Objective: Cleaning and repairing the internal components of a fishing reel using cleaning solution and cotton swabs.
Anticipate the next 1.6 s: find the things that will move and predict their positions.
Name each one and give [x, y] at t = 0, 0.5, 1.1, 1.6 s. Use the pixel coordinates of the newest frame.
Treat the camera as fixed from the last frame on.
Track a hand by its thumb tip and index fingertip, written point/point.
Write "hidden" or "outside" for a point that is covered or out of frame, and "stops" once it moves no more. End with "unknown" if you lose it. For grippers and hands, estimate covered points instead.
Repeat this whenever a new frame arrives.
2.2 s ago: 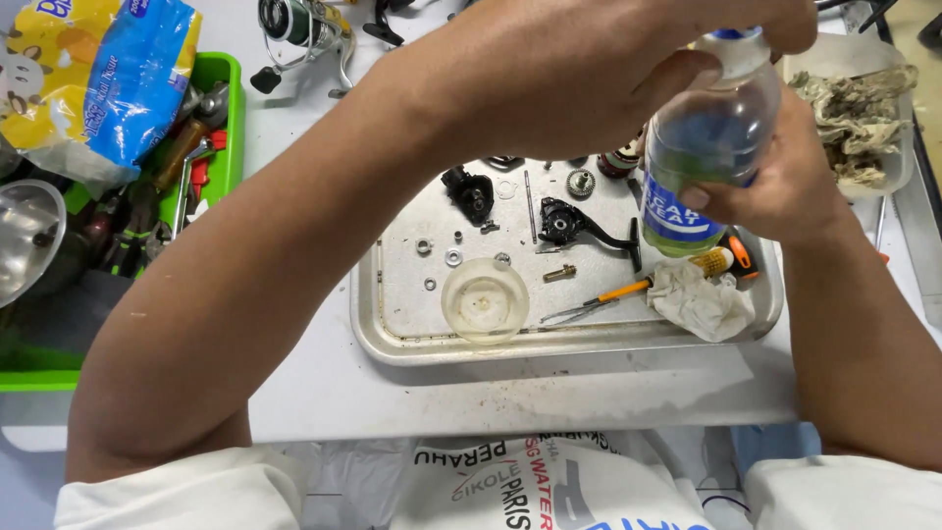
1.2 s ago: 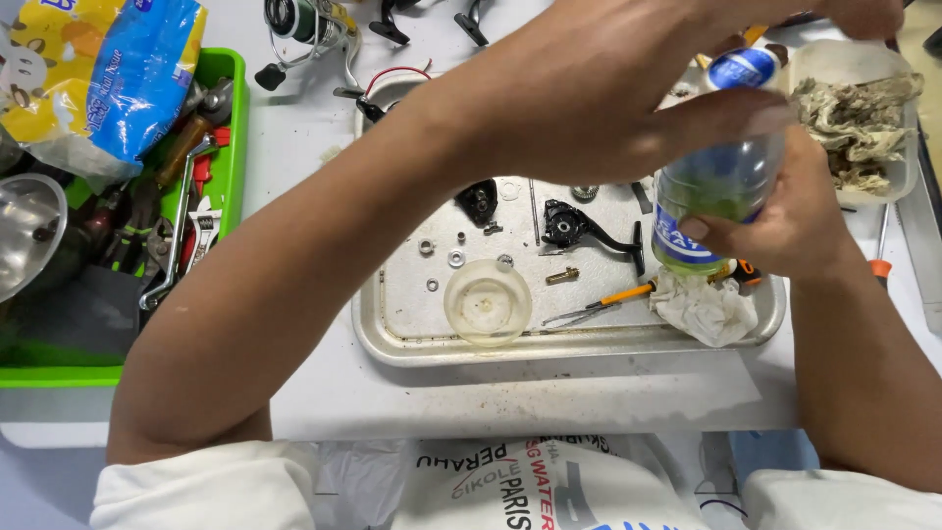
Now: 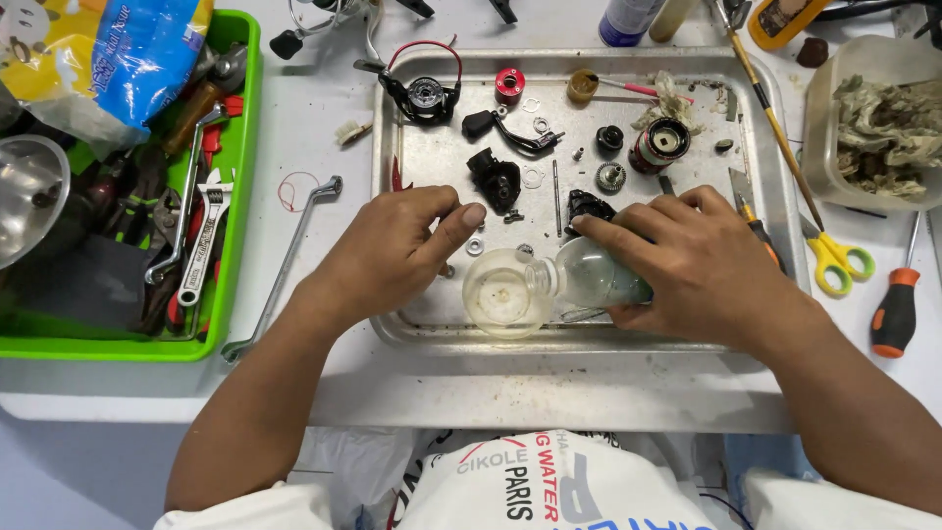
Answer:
left hand: [479, 211]/[434, 249] [487, 215]/[447, 256] [503, 229]/[459, 263] [501, 229]/[450, 264]

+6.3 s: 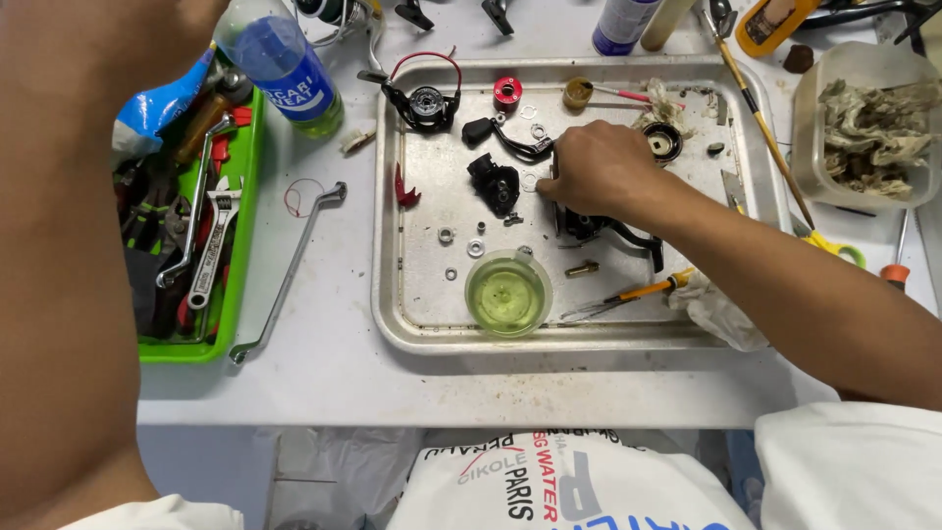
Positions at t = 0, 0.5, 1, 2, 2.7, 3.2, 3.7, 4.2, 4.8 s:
thin steel reel shaft: [555, 206] hidden hidden hidden hidden [512, 290] hidden hidden hidden
right hand: [544, 188]/[566, 187] [535, 195]/[554, 200] [498, 275]/[504, 268] [530, 288]/[526, 287] [534, 306]/[538, 301] [531, 306]/[538, 300] [520, 299]/[527, 295] [515, 306]/[509, 291] [516, 297]/[509, 280]

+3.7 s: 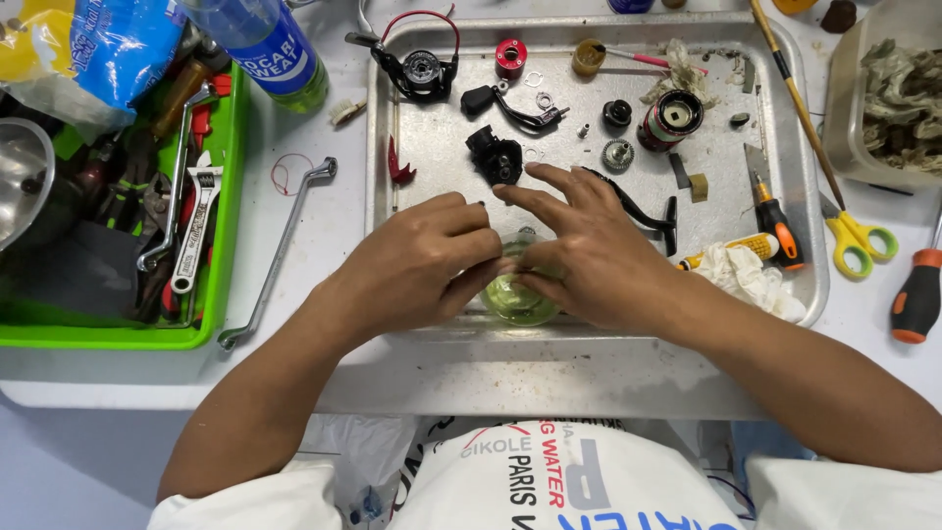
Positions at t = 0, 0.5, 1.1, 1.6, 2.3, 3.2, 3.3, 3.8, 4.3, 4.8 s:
small clear plastic cup: [518, 289] [518, 289] [518, 289] [518, 289] [518, 289] [518, 289] [518, 289] [518, 289] [499, 286] [494, 280]
thin steel reel shaft: hidden hidden hidden hidden hidden [538, 238] [542, 233] [540, 246] [520, 250] [501, 253]
left hand: [507, 261]/[493, 261] [510, 267]/[501, 268] [505, 258]/[502, 256] [510, 253]/[498, 253] [520, 257]/[505, 250] [505, 281]/[510, 279] [504, 279]/[506, 278] [524, 272]/[519, 249] [515, 255]/[511, 242] [485, 228]/[479, 222]
right hand: [518, 283]/[526, 278] [512, 291]/[506, 274] [513, 281]/[506, 263] [512, 290]/[513, 274] [516, 281]/[516, 268] [549, 264]/[549, 259] [551, 260]/[548, 256] [556, 253]/[549, 250] [528, 289]/[529, 278] [522, 298]/[529, 284]

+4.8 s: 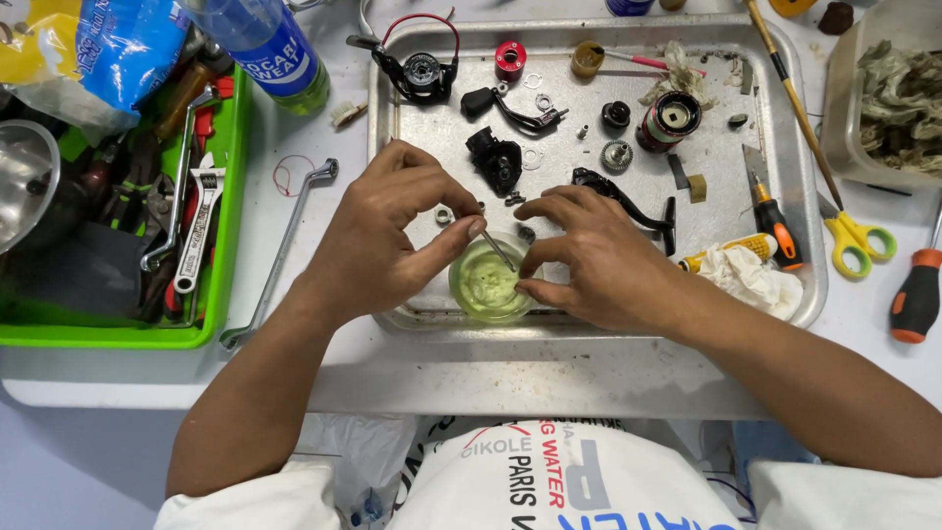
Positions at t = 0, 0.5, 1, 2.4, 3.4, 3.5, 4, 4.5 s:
small clear plastic cup: [493, 280] [511, 281] stops
left hand: [485, 228]/[478, 222] [498, 254]/[500, 242] [505, 254]/[507, 239] [513, 257]/[500, 254] [506, 258]/[491, 255] [508, 259]/[501, 258] [495, 235]/[484, 233] [503, 238]/[483, 243]
right hand: [521, 297]/[529, 285] [526, 298]/[538, 281] [507, 280]/[503, 267] [508, 289]/[503, 277] [513, 291]/[500, 264] [509, 289]/[501, 274] [511, 292]/[512, 278] [498, 272]/[494, 260]

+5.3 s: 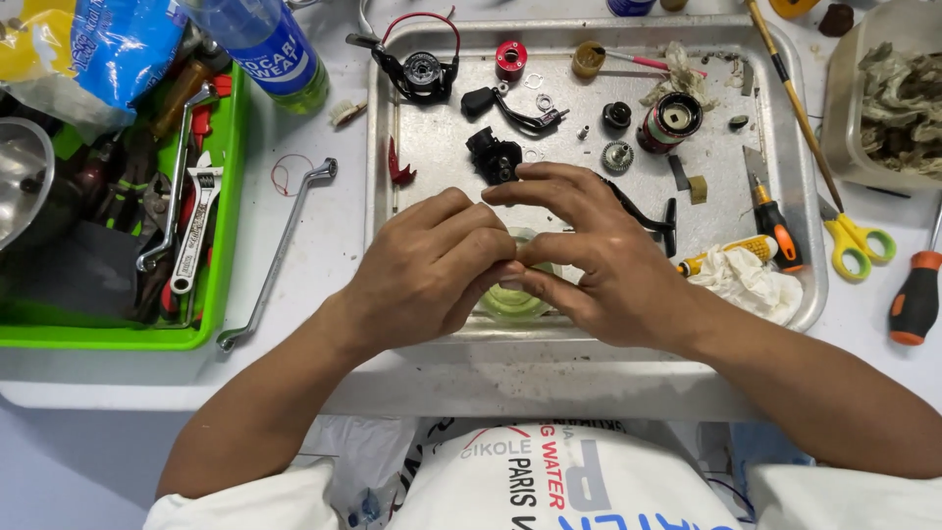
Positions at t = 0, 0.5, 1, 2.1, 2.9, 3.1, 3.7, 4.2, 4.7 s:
thin steel reel shaft: [500, 259] [500, 256] [503, 261] [492, 247] [471, 197] [508, 157] [534, 139] [557, 95] [613, 118]
crumpled white tissue: [746, 283] [746, 283] [746, 283] [746, 283] [746, 283] [746, 283] [764, 222] [539, 160] [570, 190]
left hand: [515, 259]/[508, 254] [489, 232]/[475, 233] [505, 234]/[484, 244] [479, 223]/[471, 229] [422, 153]/[413, 162] [452, 186]/[433, 177] [490, 187]/[462, 186] [519, 150]/[492, 131] [536, 180]/[497, 161]
right hand: [505, 284]/[500, 267] [515, 291]/[515, 274] [504, 279]/[504, 264] [509, 282]/[511, 268] [580, 260]/[559, 212] [703, 253]/[699, 213] [764, 229]/[776, 210] [555, 174]/[539, 151] [561, 165]/[566, 157]

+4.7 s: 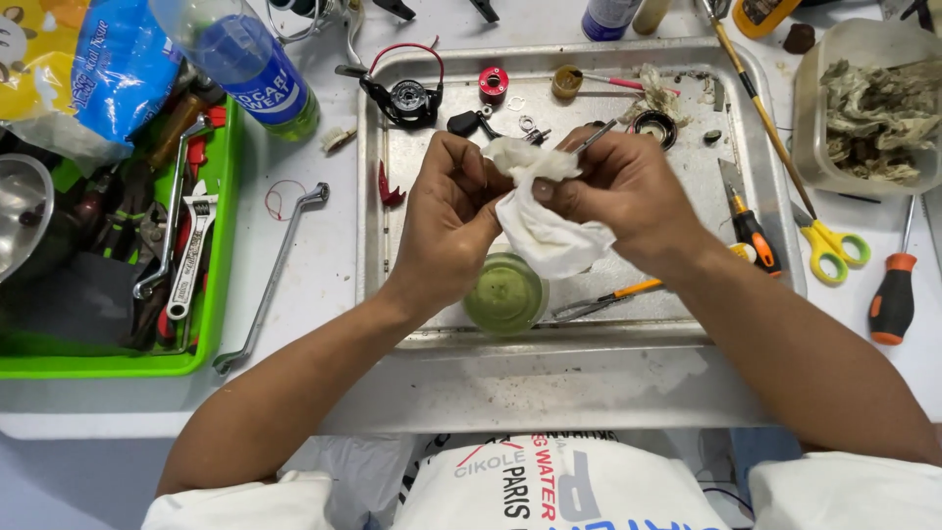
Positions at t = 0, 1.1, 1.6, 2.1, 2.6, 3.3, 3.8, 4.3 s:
thin steel reel shaft: [590, 138] [552, 178] [578, 190] [645, 252] [638, 271] [635, 285] [627, 285] [627, 285]
crumpled white tissue: [543, 211] [520, 191] [514, 193] [472, 199] [534, 261] hidden hidden [489, 216]
left hand: [521, 199]/[484, 182] [512, 208]/[484, 214] [504, 212]/[489, 207] [463, 220]/[456, 192] [574, 274]/[537, 261] [549, 253]/[546, 263] [496, 284]/[496, 268] [492, 243]/[499, 144]
right hand: [544, 184]/[548, 176] [578, 182]/[576, 167] [616, 178]/[607, 184] [703, 252]/[694, 247] [690, 269]/[677, 262] [683, 282]/[675, 274] [675, 275]/[674, 255] [534, 250]/[545, 218]

